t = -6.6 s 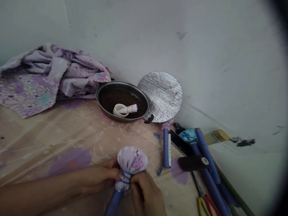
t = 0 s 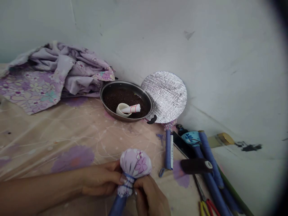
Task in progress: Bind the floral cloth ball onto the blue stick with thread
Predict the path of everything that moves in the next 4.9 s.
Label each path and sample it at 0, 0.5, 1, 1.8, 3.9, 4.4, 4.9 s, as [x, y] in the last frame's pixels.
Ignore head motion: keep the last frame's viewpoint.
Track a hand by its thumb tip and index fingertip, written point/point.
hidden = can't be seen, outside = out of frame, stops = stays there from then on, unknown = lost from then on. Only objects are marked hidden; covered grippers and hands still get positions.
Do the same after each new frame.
left hand: [129, 187]/[139, 173] [129, 187]/[141, 175] [130, 185]/[139, 163] unknown

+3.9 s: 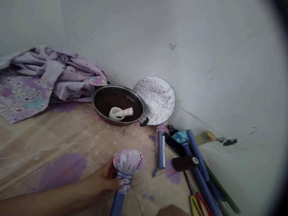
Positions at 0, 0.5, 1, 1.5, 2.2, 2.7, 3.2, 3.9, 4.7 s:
left hand: [122, 183]/[131, 157] [123, 182]/[130, 157] [120, 185]/[131, 162] [122, 183]/[132, 164] [122, 185]/[133, 163] [121, 186]/[132, 166] [121, 185]/[131, 169] [119, 191]/[128, 173] [120, 191]/[127, 176]

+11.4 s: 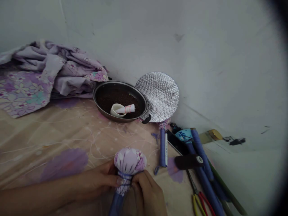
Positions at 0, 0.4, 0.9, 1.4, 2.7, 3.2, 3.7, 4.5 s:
thin dark thread: hidden hidden hidden hidden hidden [133, 187] [129, 190] [130, 194]
left hand: [124, 186]/[132, 170] [124, 184]/[133, 167] [122, 187]/[135, 157] [124, 196]/[138, 156] [124, 187]/[135, 162] [121, 179]/[132, 163] unknown

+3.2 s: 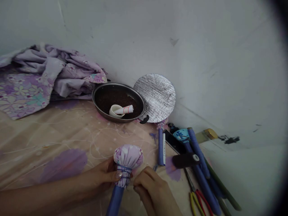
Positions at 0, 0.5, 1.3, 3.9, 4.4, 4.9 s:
thin dark thread: [131, 185] [128, 188] [129, 192] hidden [134, 183] [129, 183]
right hand: [139, 183]/[131, 191] [133, 177]/[128, 190] [136, 182]/[127, 190] unknown

